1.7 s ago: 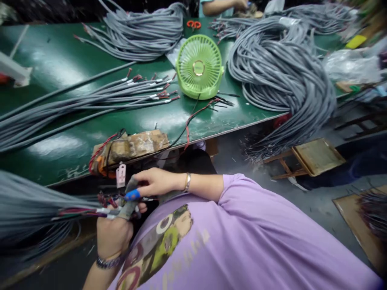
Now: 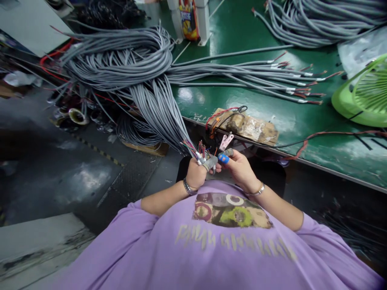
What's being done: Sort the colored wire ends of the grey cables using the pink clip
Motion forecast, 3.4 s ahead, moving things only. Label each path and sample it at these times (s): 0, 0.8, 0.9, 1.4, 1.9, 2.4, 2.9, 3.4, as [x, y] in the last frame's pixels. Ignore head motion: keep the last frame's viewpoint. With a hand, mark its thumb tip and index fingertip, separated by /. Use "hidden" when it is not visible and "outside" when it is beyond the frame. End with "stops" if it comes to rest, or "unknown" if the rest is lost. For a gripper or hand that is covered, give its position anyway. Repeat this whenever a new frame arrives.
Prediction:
left hand: [217, 157]/[216, 163] [215, 156]/[213, 162] [217, 156]/[215, 163] [223, 154]/[219, 163] [220, 158]/[217, 164] [221, 152]/[218, 160] [219, 155]/[216, 164] [228, 172]/[221, 172]
right hand: [220, 157]/[224, 160] [235, 145]/[233, 152] [239, 137]/[230, 148] [233, 132]/[224, 143] [240, 129]/[224, 142] [233, 130]/[223, 141] [238, 132]/[224, 144] [219, 161]/[219, 161]

